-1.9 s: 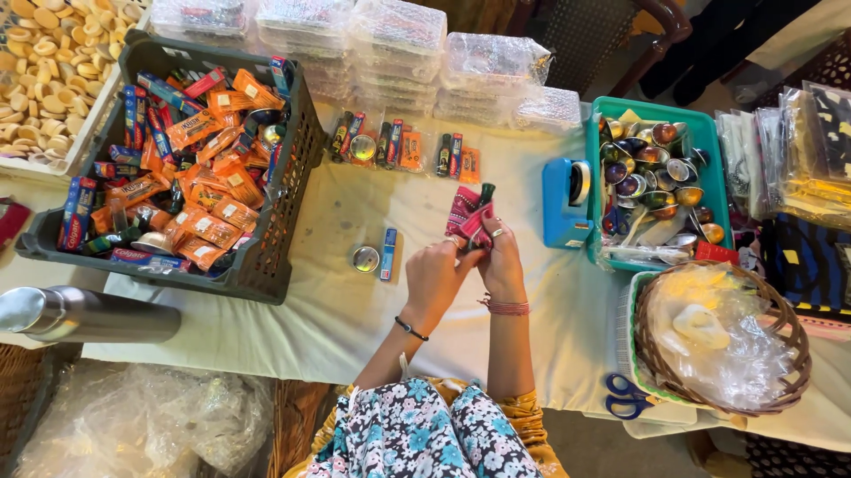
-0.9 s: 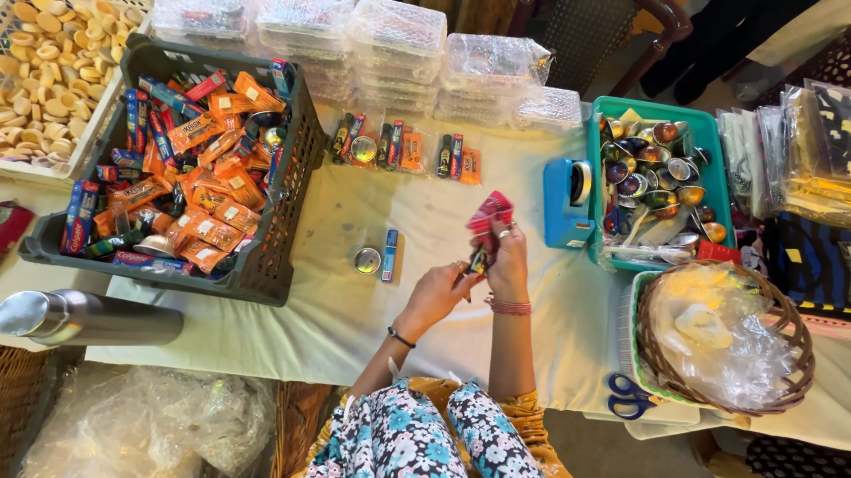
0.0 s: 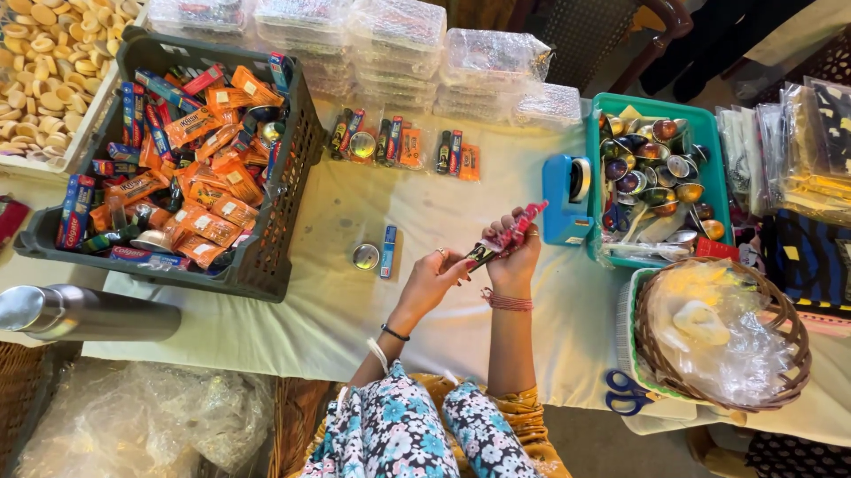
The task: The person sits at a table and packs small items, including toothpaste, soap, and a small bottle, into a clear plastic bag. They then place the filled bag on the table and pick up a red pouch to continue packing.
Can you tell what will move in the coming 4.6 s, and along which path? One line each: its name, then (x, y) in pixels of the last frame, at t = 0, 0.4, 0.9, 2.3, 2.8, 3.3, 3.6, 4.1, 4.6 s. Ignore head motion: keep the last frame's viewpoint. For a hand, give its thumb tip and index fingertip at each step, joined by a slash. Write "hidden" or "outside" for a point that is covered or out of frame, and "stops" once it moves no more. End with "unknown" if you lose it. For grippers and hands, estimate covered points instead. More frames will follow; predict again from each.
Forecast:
red patterned cloth: (519, 226) (464, 211) (504, 227) (497, 219) (486, 223) (487, 227) (482, 221) (454, 225) (457, 219)
small dark green bottle: (480, 255) (487, 200) (476, 264) (486, 243) (466, 257) (506, 213) (495, 217) hidden hidden
left hand: (470, 263)/(467, 264) (469, 243)/(454, 242) (467, 273)/(464, 279) (482, 271)/(468, 253) (467, 270)/(459, 261) (468, 246)/(469, 262) (476, 260)/(471, 267) (460, 262)/(445, 251) (468, 262)/(450, 249)
right hand: (529, 219)/(519, 213) (487, 210)/(476, 204) (514, 215)/(502, 220) (521, 213)/(510, 225) (512, 211)/(497, 207) (511, 214)/(490, 215) (500, 214)/(497, 209) (463, 227)/(465, 195) (473, 220)/(461, 226)

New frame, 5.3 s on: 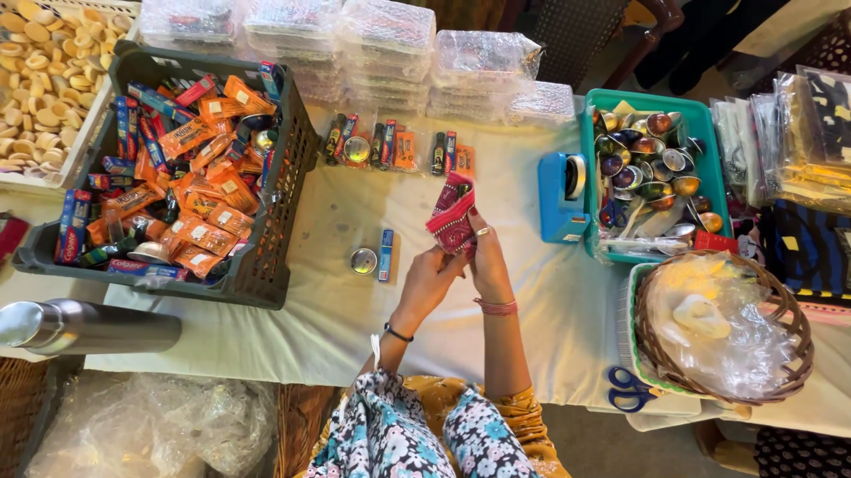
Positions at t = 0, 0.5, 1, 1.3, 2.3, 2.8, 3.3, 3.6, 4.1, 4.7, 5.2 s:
red patterned cloth: (452, 216) (455, 219) (445, 232) (480, 216) (464, 205) (473, 215) (520, 248) (505, 235) (412, 240) (407, 264) (427, 270)
small dark green bottle: hidden hidden (429, 232) (468, 246) (452, 240) (468, 250) (490, 272) stops
small blue and red toothpaste box: (384, 255) (384, 255) (384, 255) (384, 255) (384, 255) (384, 255) (384, 255) (400, 262) (433, 218) (429, 241) (416, 245)
left hand: (468, 255)/(464, 260) (471, 257)/(457, 255) (461, 251)/(428, 199) (461, 263)/(459, 226) (451, 251)/(444, 234) (470, 270)/(449, 228) (409, 292)/(394, 265) (407, 274)/(399, 265) (374, 239)/(400, 220) (400, 247)/(424, 230) (410, 250)/(423, 233)
right hand: (477, 214)/(458, 221) (470, 214)/(453, 210) (461, 233)/(456, 252) (500, 213)/(487, 222) (467, 217)/(457, 219) (473, 226)/(465, 224) (521, 248)/(515, 247) (508, 237)/(508, 225) (418, 264)/(406, 234) (406, 295)/(408, 254) (432, 302)/(424, 264)

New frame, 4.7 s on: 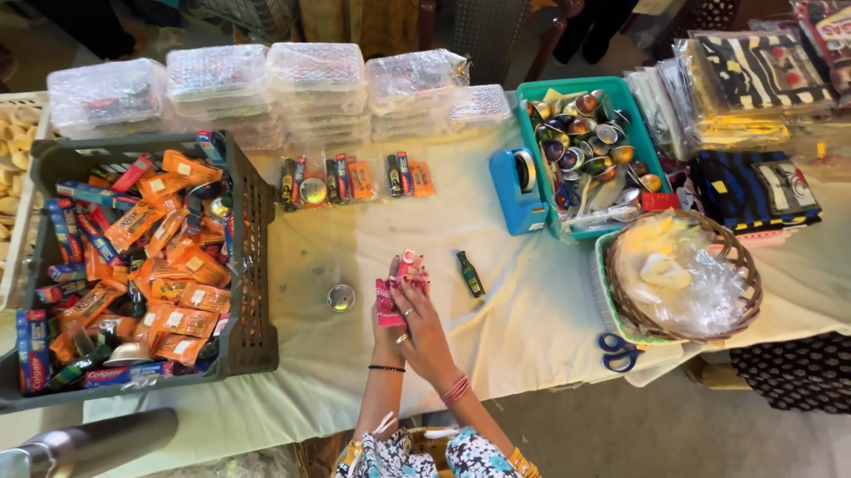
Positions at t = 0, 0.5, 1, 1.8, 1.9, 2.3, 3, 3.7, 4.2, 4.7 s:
red patterned cloth: (394, 297) (415, 298) (468, 279) (412, 252) (424, 239) (414, 259) (414, 253) (401, 277) (409, 296) (406, 284)
small blue and red toothpaste box: (410, 270) (400, 279) (455, 297) (429, 267) (426, 263) (412, 248) (404, 252) (398, 257) (408, 253) (401, 253)
left hand: (381, 280)/(399, 257) (391, 281)/(399, 260) (435, 289)/(439, 265) (398, 259)/(426, 247) (395, 260)/(424, 246) (383, 263)/(413, 242) (385, 261)/(417, 242) (377, 260)/(391, 238) stops
right hand: (401, 327)/(393, 287) (428, 327)/(411, 293) (473, 293)/(466, 268) (397, 300)/(390, 277) (414, 272)/(406, 250) (400, 300)/(392, 282) (412, 284)/(406, 250) (412, 300)/(409, 263) (418, 290)/(412, 266) (407, 290)/(409, 264)

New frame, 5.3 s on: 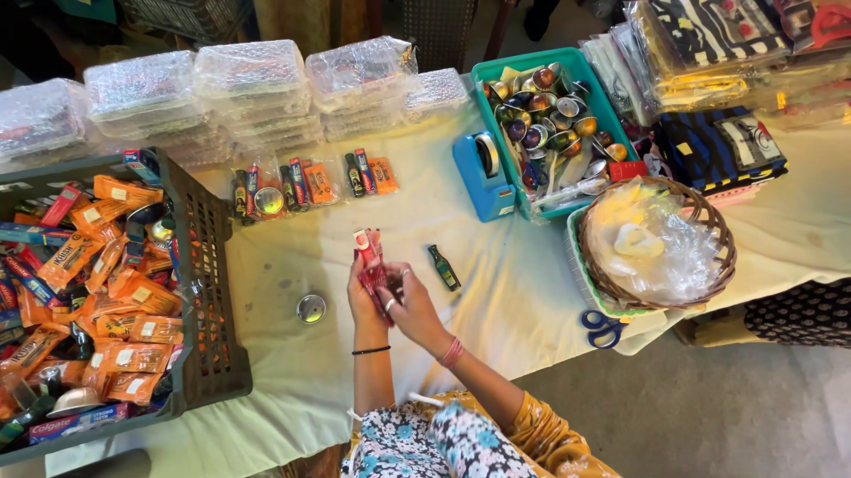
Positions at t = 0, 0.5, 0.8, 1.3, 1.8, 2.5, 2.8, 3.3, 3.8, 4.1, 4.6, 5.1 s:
red patterned cloth: (380, 289) (387, 291) (389, 282) (397, 282) (382, 309) (416, 251) (389, 239) (404, 231) (387, 270) (388, 277) (396, 259) (401, 244)
small blue and red toothpaste box: (368, 255) (373, 267) (395, 272) (402, 270) (368, 273) (406, 257) (395, 253) (404, 270) (389, 283) (380, 250) (394, 237) (396, 253)
left hand: (356, 255)/(370, 234) (376, 258)/(365, 240) (376, 251)/(382, 232) (380, 250)/(399, 243) (349, 253)/(355, 245) (415, 253)/(404, 236) (401, 254)/(390, 234) (390, 252)/(397, 240) (364, 261)/(389, 241) (364, 259)/(368, 238) (364, 258)/(383, 235) (382, 257)/(396, 232)
right hand: (381, 286)/(382, 266) (388, 285)/(382, 283) (397, 259)/(387, 272) (411, 261)/(390, 263) (398, 289)/(374, 292) (423, 261)/(412, 246) (406, 254)/(394, 233) (413, 240)/(409, 226) (392, 282)/(383, 272) (399, 275)/(389, 264) (403, 274)/(391, 245) (388, 274)/(398, 235)

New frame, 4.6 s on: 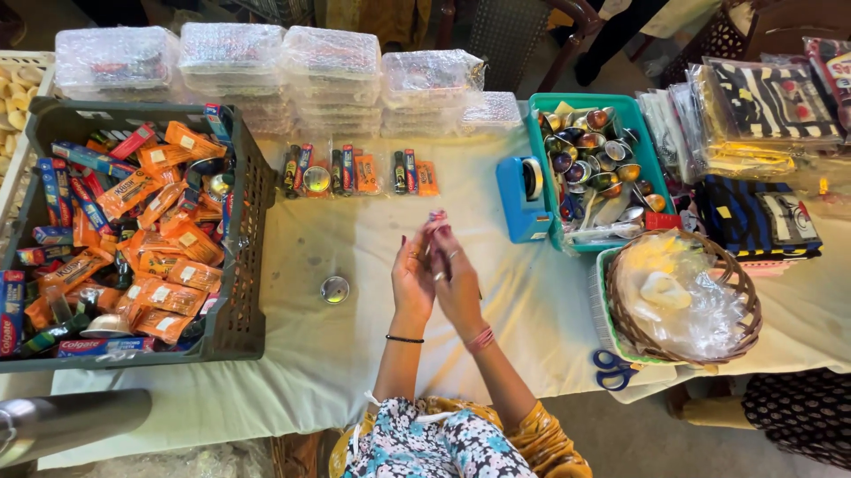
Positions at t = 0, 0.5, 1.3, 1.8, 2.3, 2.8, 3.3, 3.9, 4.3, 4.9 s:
red patterned cloth: (437, 248) (447, 234) (413, 278) (422, 270) (436, 240) (427, 248) (435, 234) (426, 243) (425, 242) (431, 224)
small blue and red toothpaste box: (435, 228) (435, 244) (405, 236) (412, 242) (421, 236) (414, 247) (424, 250) (421, 248) (420, 256) (418, 267)
left hand: (403, 241)/(425, 225) (423, 244)/(439, 224) (393, 238)/(399, 220) (403, 240)/(414, 224) (415, 238)/(438, 228) (410, 246)/(425, 230) (418, 241)/(427, 222) (412, 243)/(419, 222) (413, 239)/(430, 222) (413, 241)/(418, 221)
right hand: (441, 264)/(437, 233) (428, 260)/(445, 226) (406, 290)/(412, 257) (407, 288)/(428, 249) (416, 276)/(434, 236) (416, 273)/(428, 238) (416, 272)/(439, 230) (410, 276)/(428, 234) (411, 266)/(427, 230) (409, 272)/(424, 232)

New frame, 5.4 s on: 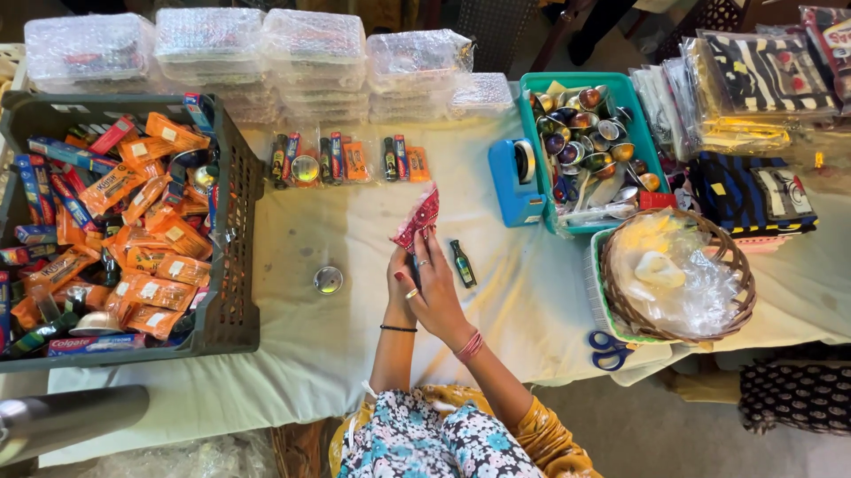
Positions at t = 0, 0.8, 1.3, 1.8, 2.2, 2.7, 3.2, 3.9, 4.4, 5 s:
red patterned cloth: (419, 219) (452, 278) (432, 244) (424, 224) (422, 229) (406, 225) (432, 247) (425, 218) (412, 226) (416, 233)
small blue and red toothpaste box: (412, 270) (439, 272) hidden hidden hidden hidden hidden hidden hidden hidden
small round metallic capsule: (328, 280) (328, 280) (383, 256) (412, 239) (416, 236) (423, 232) (430, 227) hidden hidden (407, 227)
left hand: (413, 242)/(424, 225) (374, 269)/(339, 247) (379, 247)/(373, 238) (397, 237)/(406, 228) (411, 237)/(421, 230) (408, 233)/(423, 230) (408, 229)/(424, 223) (404, 221)/(428, 214) (389, 222)/(419, 211) (373, 225)/(407, 207)
right hand: (400, 277)/(416, 235) (458, 293)/(462, 279) (434, 262)/(437, 249) (426, 258)/(426, 234) (430, 254)/(424, 236) (424, 252)/(423, 237) (429, 251)/(436, 245) (425, 236)/(425, 219) (421, 237)/(424, 215) (423, 249)/(429, 224)

